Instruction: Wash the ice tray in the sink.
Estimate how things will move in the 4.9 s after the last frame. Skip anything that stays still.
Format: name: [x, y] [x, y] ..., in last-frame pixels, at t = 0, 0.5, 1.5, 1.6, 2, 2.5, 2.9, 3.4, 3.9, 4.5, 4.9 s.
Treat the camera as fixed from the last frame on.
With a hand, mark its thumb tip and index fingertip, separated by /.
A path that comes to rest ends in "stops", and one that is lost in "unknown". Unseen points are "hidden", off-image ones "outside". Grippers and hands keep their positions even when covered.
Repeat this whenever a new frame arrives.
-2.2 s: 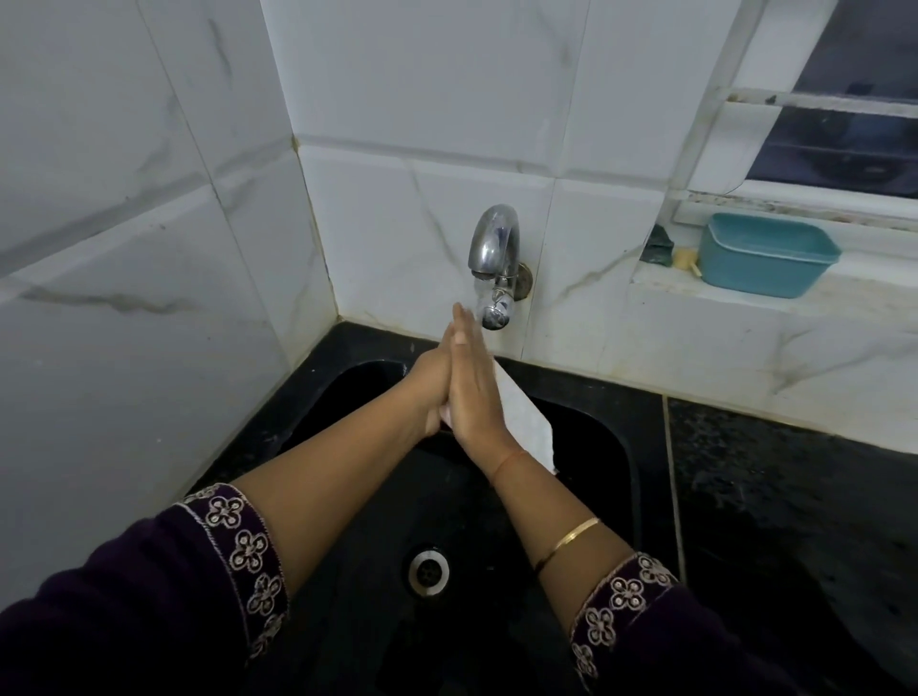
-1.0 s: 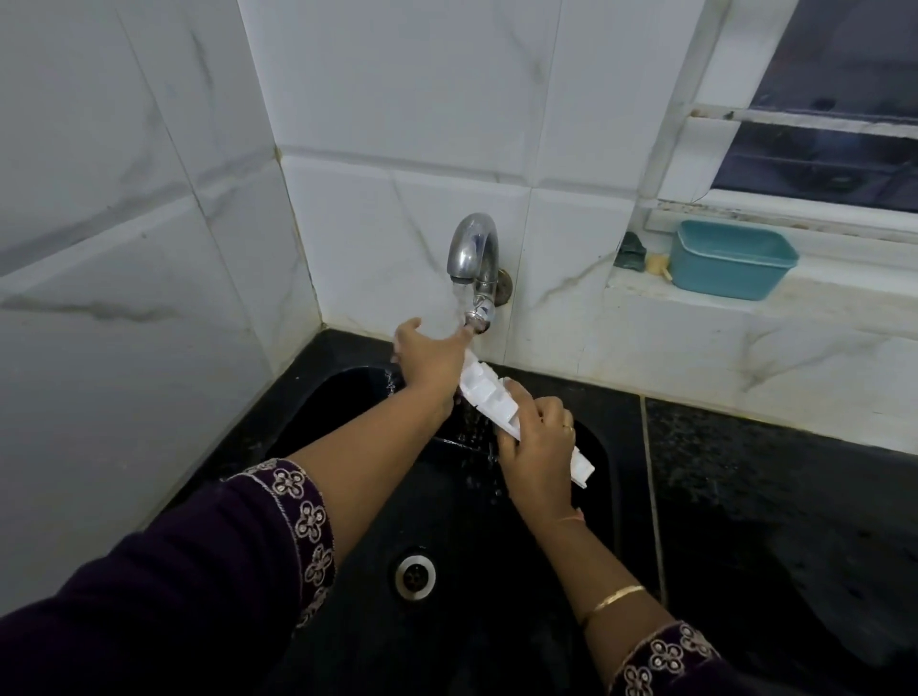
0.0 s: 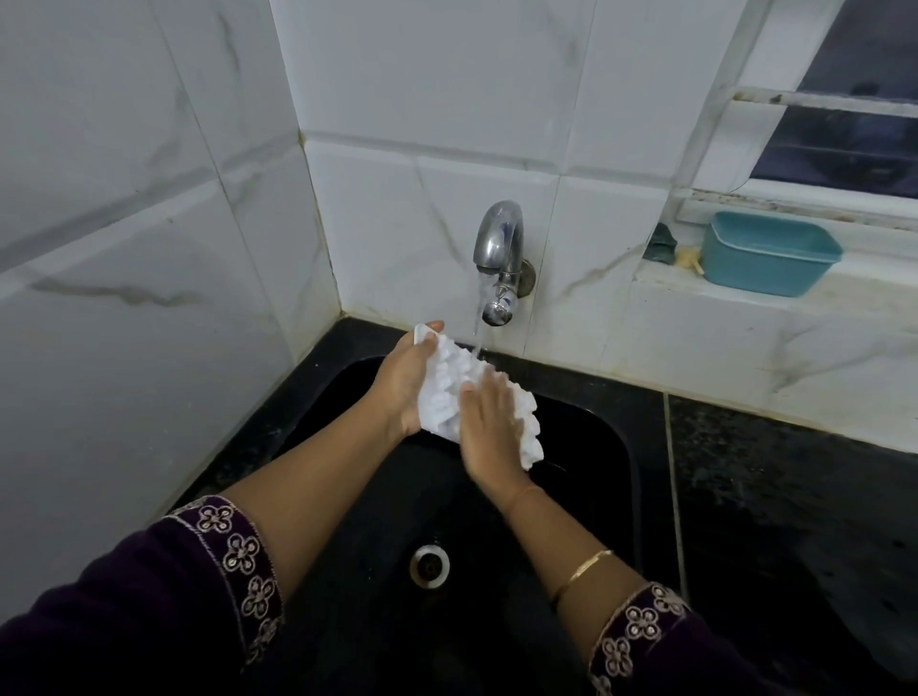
white plastic ice tray: [473, 396] [475, 398] [476, 402] [481, 396] [468, 412] [461, 425] [437, 452] [455, 445] [440, 445] [442, 455] [454, 382]
left hand: [438, 336]/[450, 327] [440, 335]/[457, 327] [484, 322]/[498, 316] [485, 320]/[500, 313] [412, 311]/[427, 345] [374, 421]/[388, 407] [390, 433]/[399, 412] [454, 403]/[447, 388] [441, 406]/[424, 384] [394, 430]/[404, 400] [385, 393]/[411, 363]
right hand: [476, 398]/[488, 378] [484, 394]/[506, 367] [488, 330]/[466, 333] [499, 336]/[474, 338] [544, 387]/[534, 403] [540, 382]/[540, 404] [514, 336]/[521, 311] [483, 302]/[497, 294] [486, 311]/[500, 279] [491, 470]/[499, 452] [534, 391]/[524, 357]

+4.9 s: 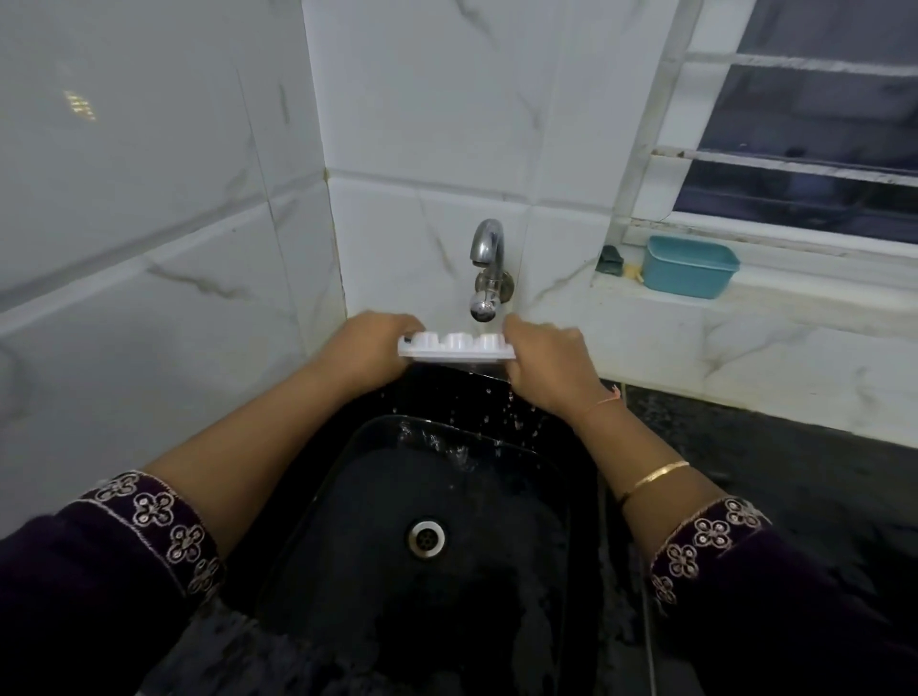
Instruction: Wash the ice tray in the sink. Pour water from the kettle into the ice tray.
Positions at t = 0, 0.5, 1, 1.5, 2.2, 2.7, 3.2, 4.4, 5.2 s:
white plastic ice tray: [456, 346] [471, 358] [474, 339] [484, 338] [458, 431] [451, 403] [472, 443] [785, 658] [802, 659]
left hand: [404, 354]/[423, 334] [385, 390]/[410, 351] [382, 383]/[407, 341] [382, 376]/[400, 349] [387, 436]/[396, 431] [379, 392]/[393, 378] [420, 401]/[411, 386] [674, 622]/[683, 625] [685, 626]/[689, 607]
right hand: [515, 351]/[507, 327] [525, 377]/[500, 343] [529, 369]/[509, 334] [527, 374]/[509, 338] [507, 448]/[489, 416] [508, 415]/[492, 384] [518, 444]/[531, 428] [827, 605]/[837, 609] outside

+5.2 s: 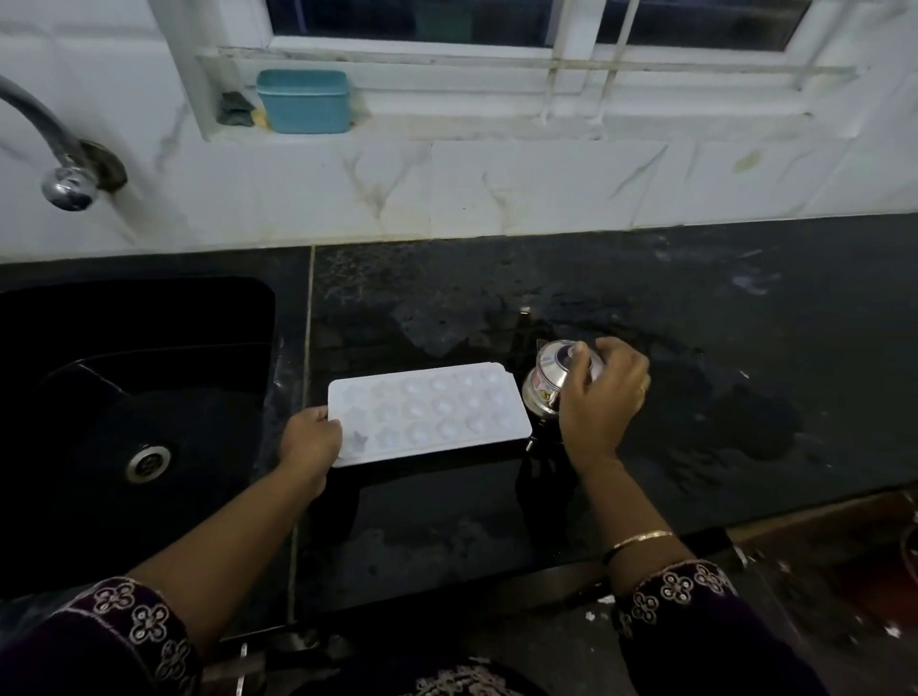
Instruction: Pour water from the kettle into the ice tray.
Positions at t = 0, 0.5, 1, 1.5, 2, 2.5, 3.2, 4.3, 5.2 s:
small steel kettle: [556, 382] [562, 382] [535, 349] [442, 367] [420, 362] [417, 361] [416, 361] [418, 371] [419, 373]
left hand: [329, 427]/[344, 412] [334, 421]/[337, 410] [333, 434]/[341, 422] [336, 449]/[343, 422] [335, 451]/[340, 423] [334, 453]/[334, 425] stops
right hand: [581, 350]/[594, 350] [594, 364]/[589, 401] [564, 298]/[579, 333] [439, 315]/[464, 330] [406, 316]/[423, 327] [400, 315]/[416, 326] [399, 314]/[415, 326] [406, 325]/[425, 333] [400, 330]/[421, 338]

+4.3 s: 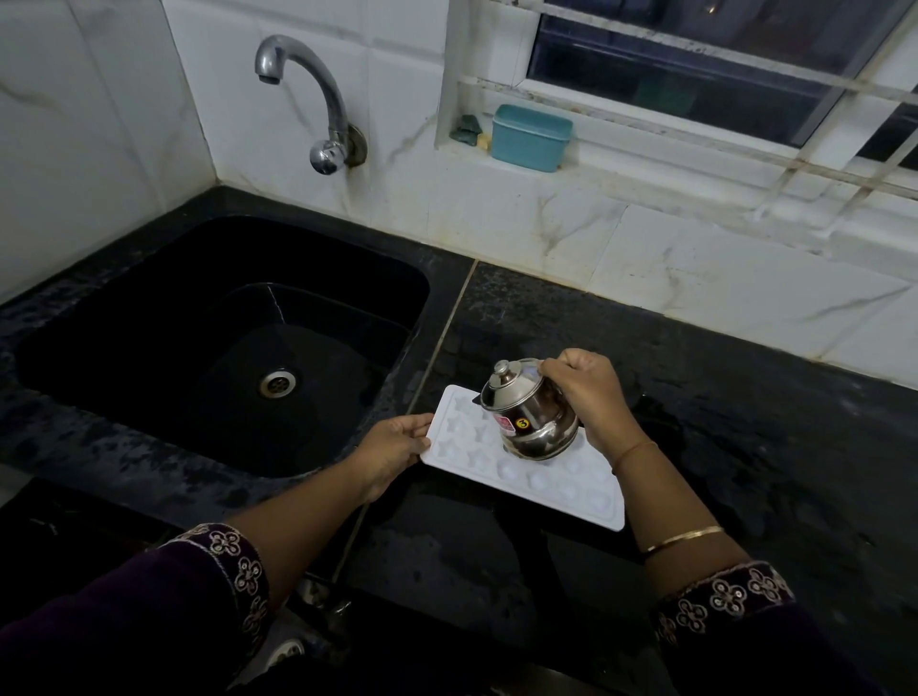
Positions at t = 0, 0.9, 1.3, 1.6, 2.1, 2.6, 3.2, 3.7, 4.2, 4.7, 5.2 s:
small steel kettle: [528, 410] [528, 414] [530, 412] [531, 412] [530, 427] [517, 437] [517, 441] [517, 441] [520, 445] [533, 451] [551, 457]
right hand: [542, 365]/[559, 380] [534, 368]/[553, 384] [534, 367]/[557, 381] [534, 367]/[554, 382] [540, 380]/[562, 396] [528, 391]/[552, 405] [526, 394]/[549, 410] [527, 393]/[545, 410] [532, 398]/[553, 416] [548, 403]/[569, 424] [560, 408]/[583, 428]

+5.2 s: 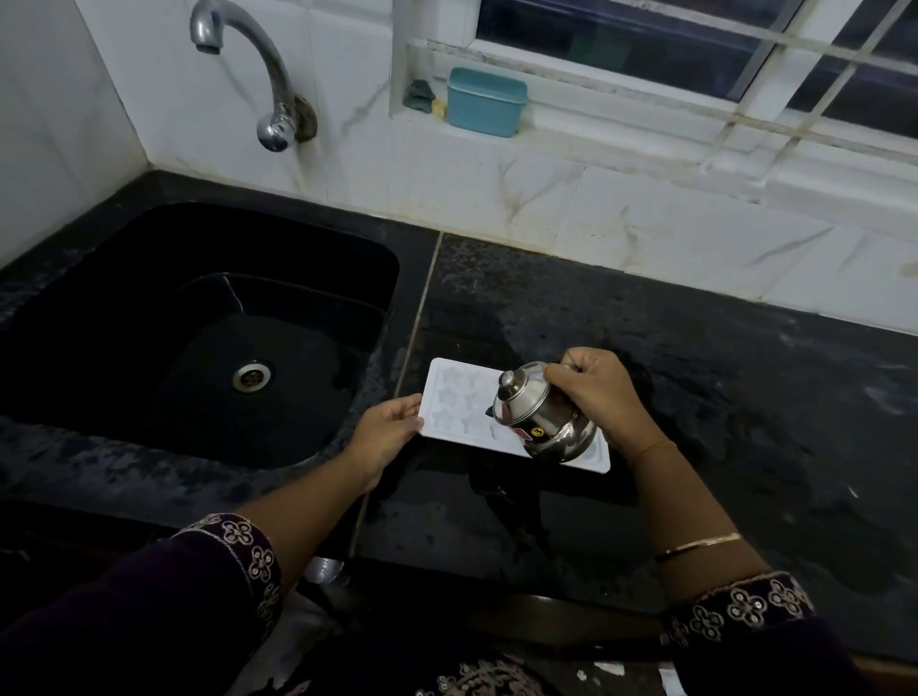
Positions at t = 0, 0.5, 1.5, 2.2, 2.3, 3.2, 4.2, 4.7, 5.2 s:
small steel kettle: [544, 413] [547, 408] [550, 390] [545, 385] [544, 384] [550, 377] [547, 369] [548, 367] [571, 375]
right hand: [547, 368]/[572, 383] [549, 362]/[577, 376] [553, 346]/[578, 360] [543, 340]/[564, 355] [545, 341]/[567, 354] [557, 333]/[578, 347] [545, 323]/[558, 340] [549, 322]/[565, 339] [575, 332]/[597, 349]

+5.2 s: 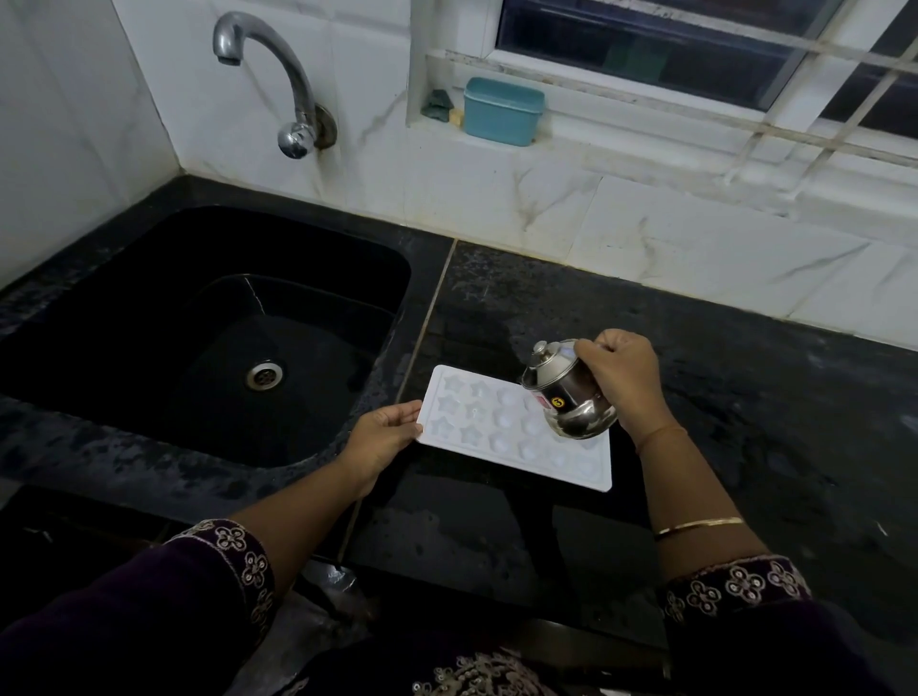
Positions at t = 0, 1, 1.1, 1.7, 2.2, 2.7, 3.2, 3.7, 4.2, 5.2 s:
small steel kettle: [571, 389] [572, 395] [571, 393] [579, 396] [571, 415] [570, 414] [573, 415] [574, 414] [571, 437] [567, 438]
right hand: [578, 345]/[598, 363] [577, 349]/[592, 367] [575, 347]/[590, 366] [587, 351]/[606, 368] [576, 369]/[596, 387] [571, 367]/[594, 387] [572, 369]/[593, 389] [582, 368]/[601, 387] [567, 392]/[598, 409] [561, 394]/[587, 412]

